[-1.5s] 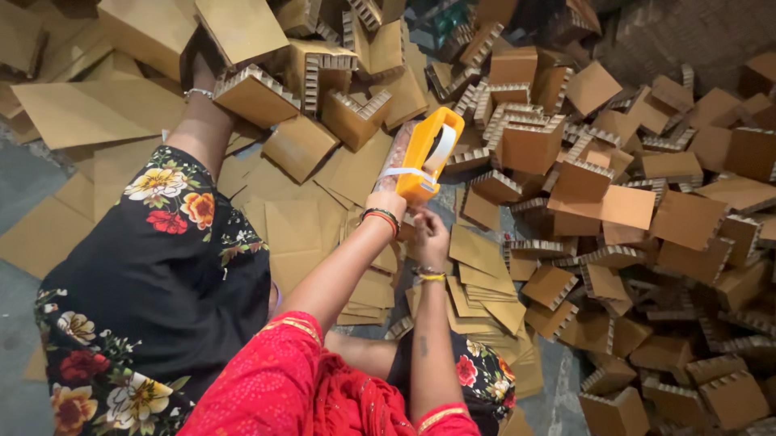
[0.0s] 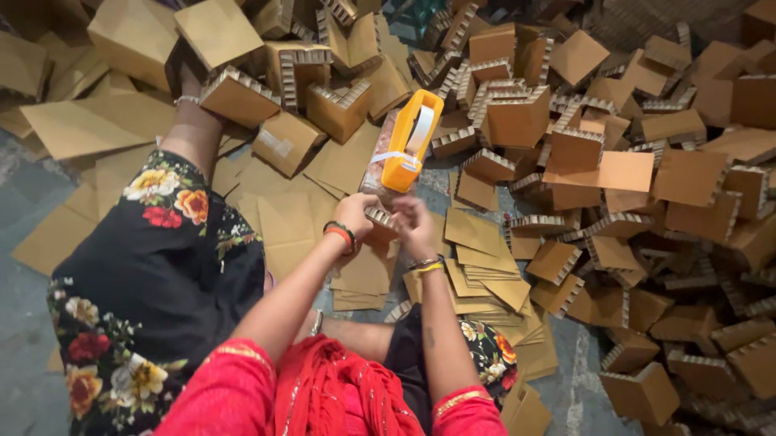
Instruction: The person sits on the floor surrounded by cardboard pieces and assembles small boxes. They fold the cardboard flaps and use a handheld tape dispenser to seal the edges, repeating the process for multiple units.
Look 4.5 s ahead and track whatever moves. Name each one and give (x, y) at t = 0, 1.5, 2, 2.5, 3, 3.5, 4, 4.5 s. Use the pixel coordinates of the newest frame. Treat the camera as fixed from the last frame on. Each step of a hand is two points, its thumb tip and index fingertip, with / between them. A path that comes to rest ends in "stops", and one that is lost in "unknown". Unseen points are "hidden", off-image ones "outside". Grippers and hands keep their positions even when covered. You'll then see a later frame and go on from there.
honeycomb cardboard corner piece: (381, 230) (394, 232) (371, 254) hidden hidden hidden hidden hidden
honeycomb cardboard corner piece: (554, 262) (554, 262) (554, 262) (530, 240) (490, 202) (363, 265) (355, 266) (364, 275)
left hand: (370, 220)/(379, 211) (376, 227)/(386, 213) (361, 264)/(365, 252) (334, 227)/(339, 216) (342, 237)/(340, 221) (350, 245)/(354, 208) (363, 214)/(361, 208) (353, 268)/(365, 251)
right hand: (395, 214)/(400, 202) (401, 200)/(402, 199) (385, 243)/(384, 238) (533, 243)/(547, 237) (499, 253)/(508, 222) (385, 261)/(379, 243) (381, 262)/(372, 241) (400, 239)/(400, 232)

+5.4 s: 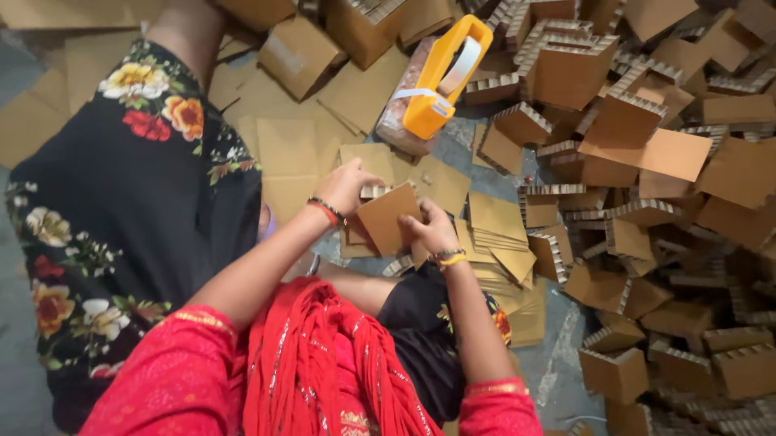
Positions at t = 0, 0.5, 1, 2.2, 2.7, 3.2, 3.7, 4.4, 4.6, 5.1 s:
honeycomb cardboard corner piece: (366, 206) (377, 206) (380, 208) (396, 183) (401, 182) (417, 187) (396, 211) (393, 195) stops
left hand: (367, 197)/(381, 182) (362, 214)/(386, 187) (382, 208)/(388, 185) (395, 149)/(395, 149) (407, 150)/(407, 149) (410, 159)/(410, 159) (388, 214)/(390, 203) (387, 186)/(384, 137) (413, 195)/(419, 157) (392, 172)/(396, 170)
right hand: (403, 220)/(407, 213) (397, 219)/(406, 216) (389, 201)/(411, 183) (451, 147)/(445, 166) (407, 179)/(431, 176) (435, 151)/(434, 149) (424, 182)/(420, 176) (392, 188)/(403, 166) (391, 193)/(410, 168) (467, 123)/(459, 121)

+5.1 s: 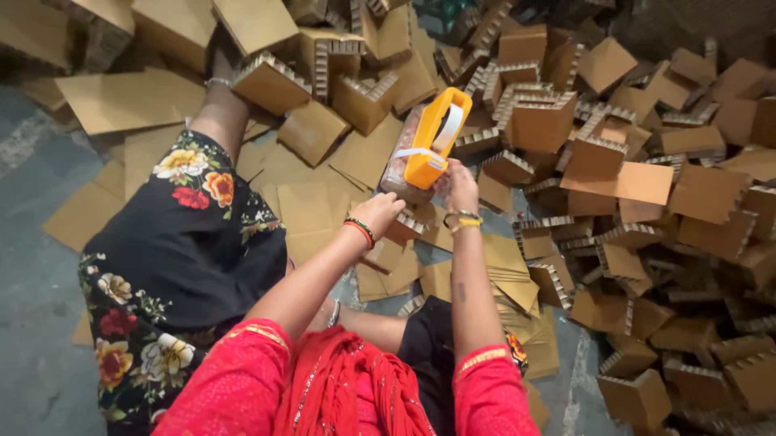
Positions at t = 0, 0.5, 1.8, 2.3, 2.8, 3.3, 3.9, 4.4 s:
honeycomb cardboard corner piece: (398, 233) (405, 221) (394, 230) (393, 217) (402, 214) (410, 204) (413, 212) (394, 238)
left hand: (392, 213)/(396, 211) (401, 195)/(404, 193) (382, 225)/(399, 212) (379, 209)/(391, 197) (388, 205)/(397, 193) (396, 196)/(398, 181) (394, 204)/(405, 188) (381, 241)/(390, 230)
right hand: (452, 164)/(446, 164) (413, 218)/(407, 230) (416, 219)/(417, 205) (406, 203)/(412, 194) (445, 161)/(440, 172) (413, 216)/(418, 224) (419, 187)/(417, 185) (408, 226)/(404, 222)

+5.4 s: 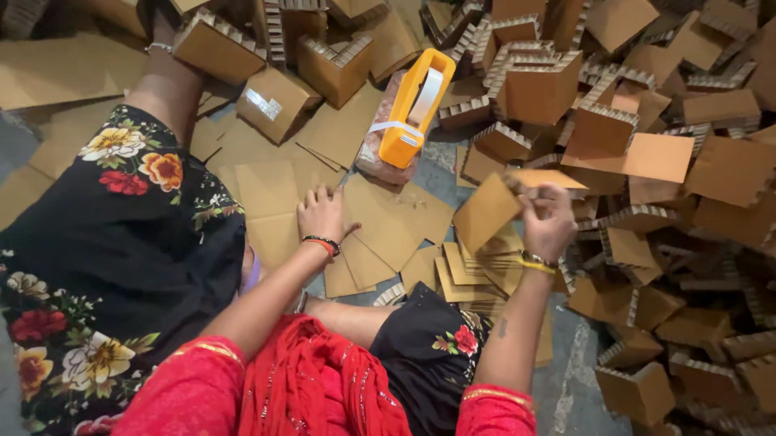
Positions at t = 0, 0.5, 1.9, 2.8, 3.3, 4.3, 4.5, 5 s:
honeycomb cardboard corner piece: (541, 188) (439, 217) (351, 258) (368, 237) (349, 240) (349, 240) (355, 238) (373, 234)
creased rectangular cardboard sheet: (382, 220) (374, 211) (373, 209) (370, 204) hidden hidden hidden hidden
small square cardboard sheet: (486, 212) (400, 266) (358, 310) (343, 300) (380, 248) (380, 238) (378, 246) hidden
left hand: (357, 227)/(338, 189) (345, 199)/(347, 191) (366, 182)/(367, 177) (358, 224)/(364, 212) (352, 220)/(360, 205) (351, 220)/(367, 205) (350, 224)/(371, 212) (365, 234)/(370, 212)
right hand: (520, 199)/(543, 187) (472, 207)/(491, 193) (355, 251)/(349, 243) (367, 313)/(351, 288) (402, 242)/(400, 232) (389, 251)/(392, 238) (383, 258)/(408, 221) (371, 233)/(382, 221)

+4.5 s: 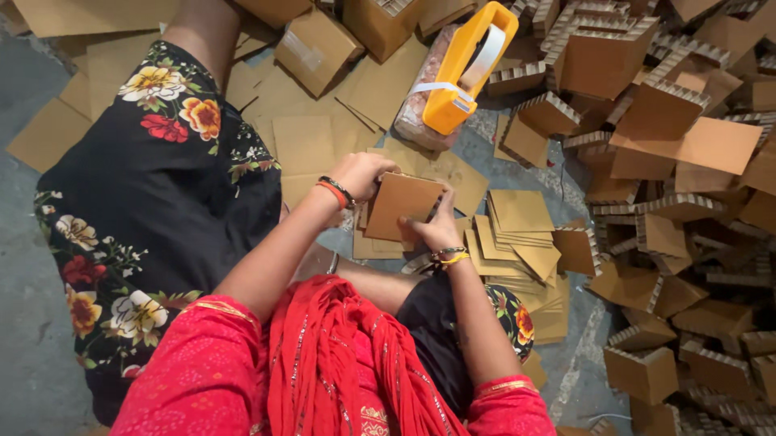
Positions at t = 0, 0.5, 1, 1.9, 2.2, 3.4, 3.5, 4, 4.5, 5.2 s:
honeycomb cardboard corner piece: (378, 197) (395, 195) (402, 179) (412, 169) (413, 171) (393, 180) (416, 158) (401, 167) (417, 157) (420, 164)
left hand: (374, 183)/(397, 171) (390, 193)/(397, 171) (388, 164)/(404, 150) (399, 149)/(405, 144) (399, 144)/(411, 143) (376, 188)/(375, 169) (374, 169)/(378, 156) (391, 149)/(404, 135) (402, 151)/(414, 139) (403, 158)/(420, 144)
right hand: (405, 220)/(433, 183) (390, 194)/(402, 183) (472, 122)/(483, 111) (406, 170)/(434, 165) (440, 116)/(438, 122) (413, 195)/(423, 153) (422, 183)/(435, 157) (468, 99)/(461, 101) (429, 164)/(423, 177) (442, 131)/(438, 134)

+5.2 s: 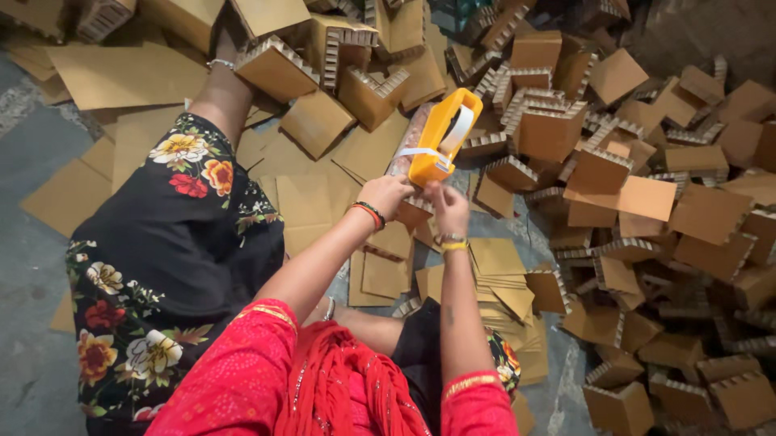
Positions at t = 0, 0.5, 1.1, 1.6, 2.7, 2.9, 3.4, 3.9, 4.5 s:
honeycomb cardboard corner piece: (412, 213) (402, 236) (385, 232) (400, 234) (410, 213) (412, 212) (413, 213) (386, 239) hidden
honeycomb cardboard corner piece: (548, 291) (548, 291) (548, 291) (548, 291) (548, 291) (548, 291) (548, 291) (548, 291) (547, 274)
left hand: (396, 209)/(411, 196) (393, 253)/(401, 246) (401, 234)/(415, 207) (388, 226)/(402, 213) (396, 207)/(411, 190) (397, 209)/(411, 194) (395, 209)/(409, 195) (387, 252)/(394, 242) (219, 64)/(178, 39)
right hand: (430, 184)/(427, 187) (413, 239)/(412, 233) (395, 230)/(403, 209) (424, 212)/(429, 196) (399, 225)/(424, 220) (405, 213)/(415, 189) (424, 179)/(426, 178) (401, 231)/(397, 226) (547, 243)/(555, 233)

